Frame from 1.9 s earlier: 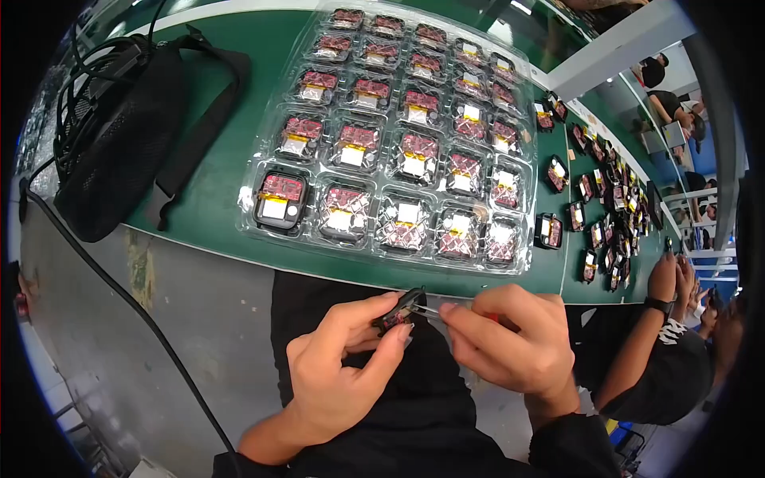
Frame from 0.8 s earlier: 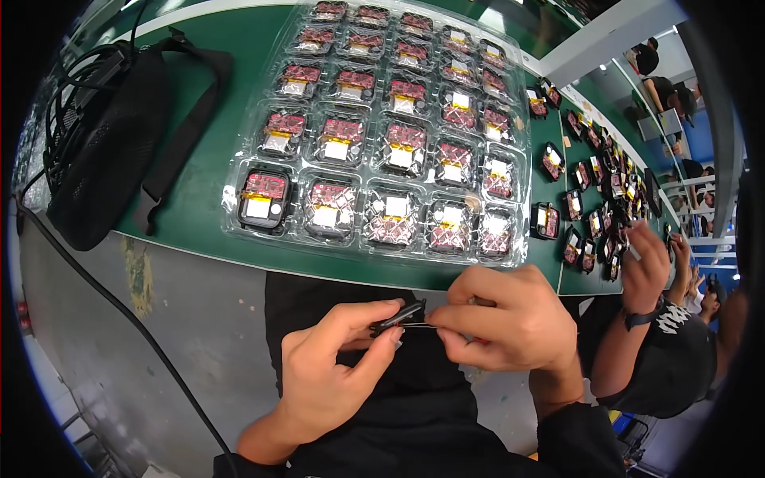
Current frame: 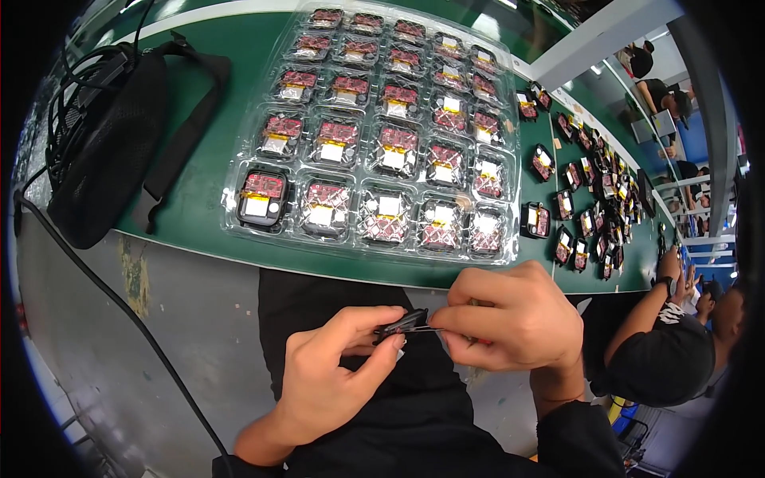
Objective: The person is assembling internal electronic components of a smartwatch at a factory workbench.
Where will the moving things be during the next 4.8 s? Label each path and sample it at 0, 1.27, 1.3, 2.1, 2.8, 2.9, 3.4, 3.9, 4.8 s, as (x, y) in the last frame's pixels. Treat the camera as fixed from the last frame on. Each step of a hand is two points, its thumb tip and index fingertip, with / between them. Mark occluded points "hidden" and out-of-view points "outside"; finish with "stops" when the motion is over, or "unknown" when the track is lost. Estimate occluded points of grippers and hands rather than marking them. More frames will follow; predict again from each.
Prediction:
metal tweezers: (435, 330) (460, 330) (459, 331) (434, 329) (474, 351) (531, 326) (570, 239) (589, 189) (498, 385)
black smartwatch body with red circuit board: (402, 324) (378, 324) (378, 324) (379, 320) (434, 341) (489, 305) (532, 259) stops
black smartwatch body with red circuit board: (587, 170) (587, 170) (587, 170) (587, 170) (587, 170) (587, 170) (587, 170) (585, 173) (477, 316)
left hand: (398, 340)/(393, 307) (390, 339)/(374, 297) (391, 338)/(375, 297) (392, 336)/(385, 292) (412, 365)/(403, 314) (418, 372)/(380, 301) (406, 352)/(390, 295) (419, 359)/(414, 318) (414, 344)/(414, 284)
right hand: (458, 327)/(444, 322) (419, 328)/(425, 313) (418, 325)/(424, 311) (411, 329)/(406, 314) (432, 354)/(445, 330) (489, 313)/(514, 278) (558, 237)/(571, 219) (585, 190)/(587, 182) (505, 337)/(499, 323)

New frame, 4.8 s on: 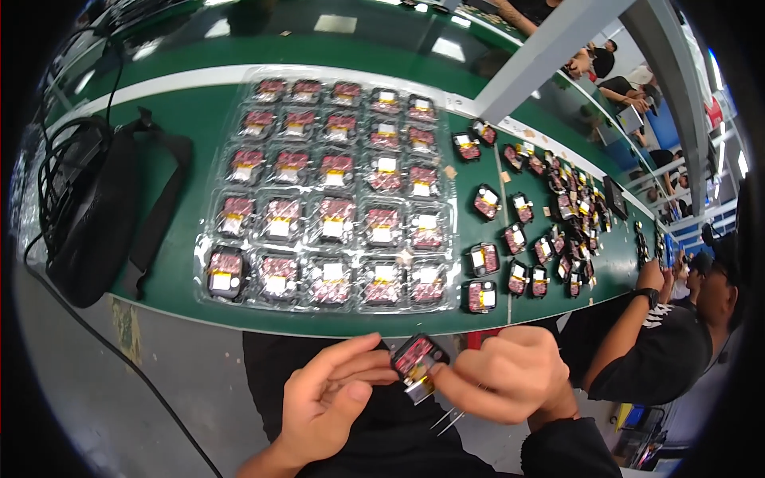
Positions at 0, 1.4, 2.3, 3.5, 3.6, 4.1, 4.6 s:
metal tweezers: (452, 417) (401, 423) (387, 422) hidden hidden hidden (363, 352)
black smartwatch body with red circuit board: (418, 360) (348, 374) (333, 377) (326, 368) (326, 366) (326, 360) (314, 344)
left hand: (366, 386)/(367, 333) (318, 368)/(340, 351) (330, 374)/(326, 349) (328, 372)/(315, 340) (330, 373)/(316, 339) (315, 367)/(306, 347) (315, 356)/(301, 341)
right hand: (457, 373)/(444, 363) (398, 386)/(374, 386) (370, 399)/(351, 390) (360, 377)/(338, 360) (357, 375)/(335, 358) (349, 386)/(331, 360) (375, 367)/(379, 352)

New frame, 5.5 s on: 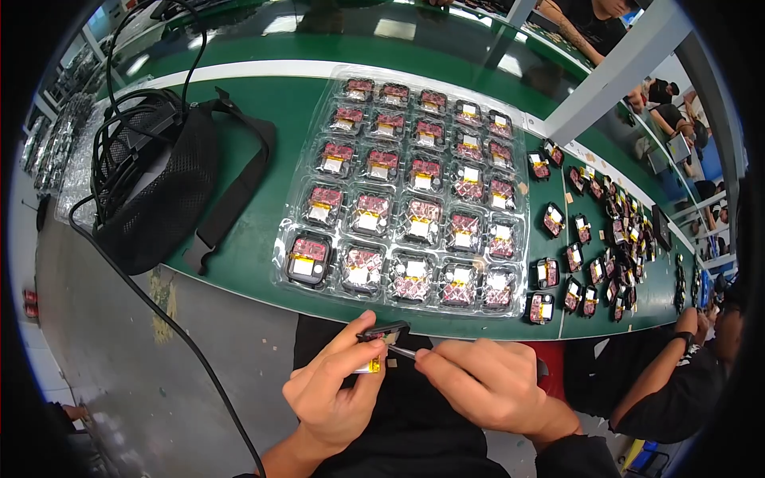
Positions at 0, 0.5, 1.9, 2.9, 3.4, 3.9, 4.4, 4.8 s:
metal tweezers: (409, 354) (417, 348) (424, 349) (421, 351) (419, 369) (448, 366) (445, 361) (443, 338)
black smartwatch body with red circuit board: (382, 335) (383, 336) (389, 341) (398, 344) (393, 361) (354, 349) (395, 350) (390, 352)
left hand: (379, 347)/(373, 340) (380, 350)/(374, 347) (385, 357)/(379, 348) (386, 355)/(381, 350) (382, 370)/(384, 363) (356, 361)/(349, 344) (398, 363)/(385, 328) (389, 360)/(379, 325)
right hand: (431, 366)/(430, 355) (434, 362)/(434, 345) (437, 361)/(441, 346) (439, 359)/(442, 345) (431, 377)/(430, 366) (461, 379)/(463, 361) (423, 374)/(420, 341) (419, 349)/(423, 336)

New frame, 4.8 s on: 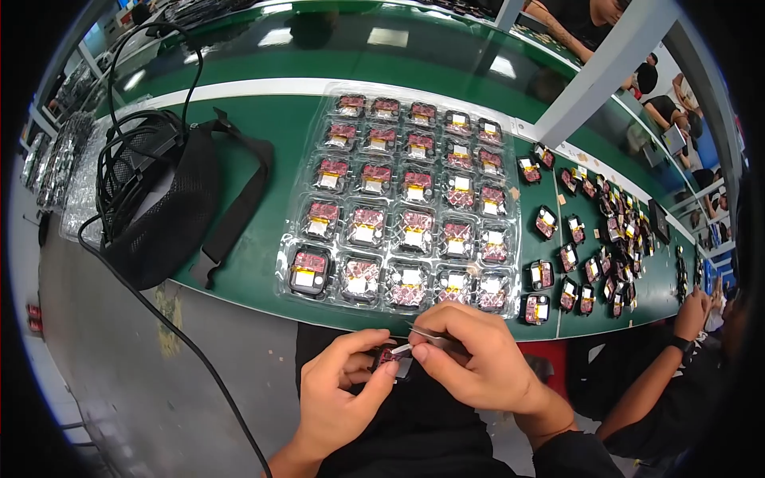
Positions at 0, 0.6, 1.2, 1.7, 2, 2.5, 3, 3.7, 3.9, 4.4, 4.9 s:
metal tweezers: (440, 341) (431, 355) (445, 352) (441, 354) (441, 349) (446, 341) (435, 368) (563, 228) (590, 204) (585, 190) (481, 415)
black smartwatch body with red circuit board: (392, 356) (384, 349) (395, 347) (400, 346) (399, 346) (404, 363) (428, 365) (548, 247) stops
black smartwatch body with red circuit board: (568, 180) (568, 180) (568, 180) (568, 180) (568, 180) (568, 180) (568, 180) (568, 180) (568, 180) (576, 189) (447, 362)
left hand: (390, 363)/(379, 330) (380, 367)/(364, 337) (393, 365)/(380, 340) (402, 365)/(391, 341) (396, 367)/(385, 344) (394, 381)/(384, 363) (409, 389)/(398, 371) (428, 395)/(433, 368) (432, 396)/(439, 372) (440, 395)/(446, 376) (434, 382)/(432, 332)
right hand: (417, 351)/(421, 339) (419, 362)/(413, 341) (416, 353)/(416, 334) (422, 353)/(416, 338) (420, 354)/(413, 338) (406, 369)/(416, 346) (416, 373)/(423, 353) (556, 250)/(568, 239) (585, 211)/(589, 198) (574, 205)/(583, 202) (461, 378)/(466, 372)

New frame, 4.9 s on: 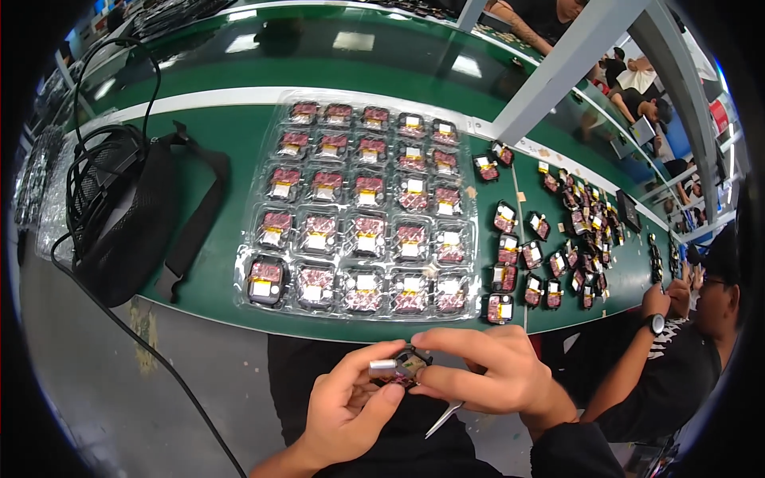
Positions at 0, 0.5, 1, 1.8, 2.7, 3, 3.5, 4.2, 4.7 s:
metal tweezers: (446, 417) (433, 414) (413, 369) (418, 358) (442, 353) (416, 375) hidden hidden hidden
black smartwatch body with red circuit board: (404, 367) (371, 358) (363, 356) (375, 370) (333, 376) (381, 400) hidden hidden hidden
left hand: (395, 387)/(388, 337) (366, 368)/(367, 335) (360, 362)/(365, 333) (376, 382)/(381, 346) (340, 391)/(314, 353) (374, 400)/(328, 329) (399, 391)/(404, 368) (388, 368)/(391, 354) (389, 365)/(393, 352)
right hand: (422, 382)/(426, 376) (401, 392)/(393, 373) (419, 378)/(399, 343) (396, 378)/(391, 348) (419, 378)/(415, 342) (404, 384)/(395, 367) unknown

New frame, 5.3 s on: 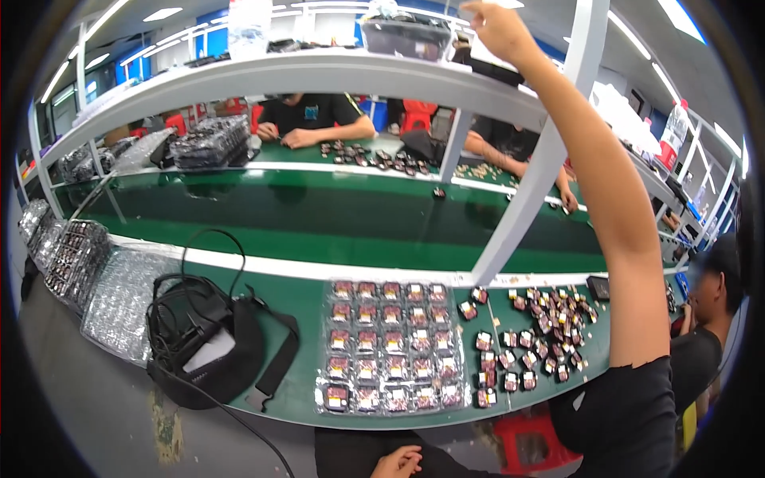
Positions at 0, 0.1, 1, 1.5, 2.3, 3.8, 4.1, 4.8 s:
metal tweezers: (459, 19) hidden hidden hidden hidden (421, 429) (417, 431) (412, 436)
black smartwatch body with red circuit board: (519, 302) (519, 302) (513, 308) (502, 312) (429, 426) (395, 436) (394, 437) (394, 444)
left hand: (418, 456)/(420, 447) (416, 457)/(417, 447) (411, 470)/(416, 461) (425, 464)/(431, 457) (422, 442)/(407, 416) (392, 447)/(374, 435) (393, 445)/(381, 437) (389, 452)/(386, 445)
right hand: (466, 17)/(461, 7) (480, 18)/(478, 14) (507, 317)/(518, 313) (500, 320)/(511, 314) (443, 438)/(432, 418) (429, 441)/(413, 421) (435, 436)/(425, 426) (430, 438)/(423, 428)

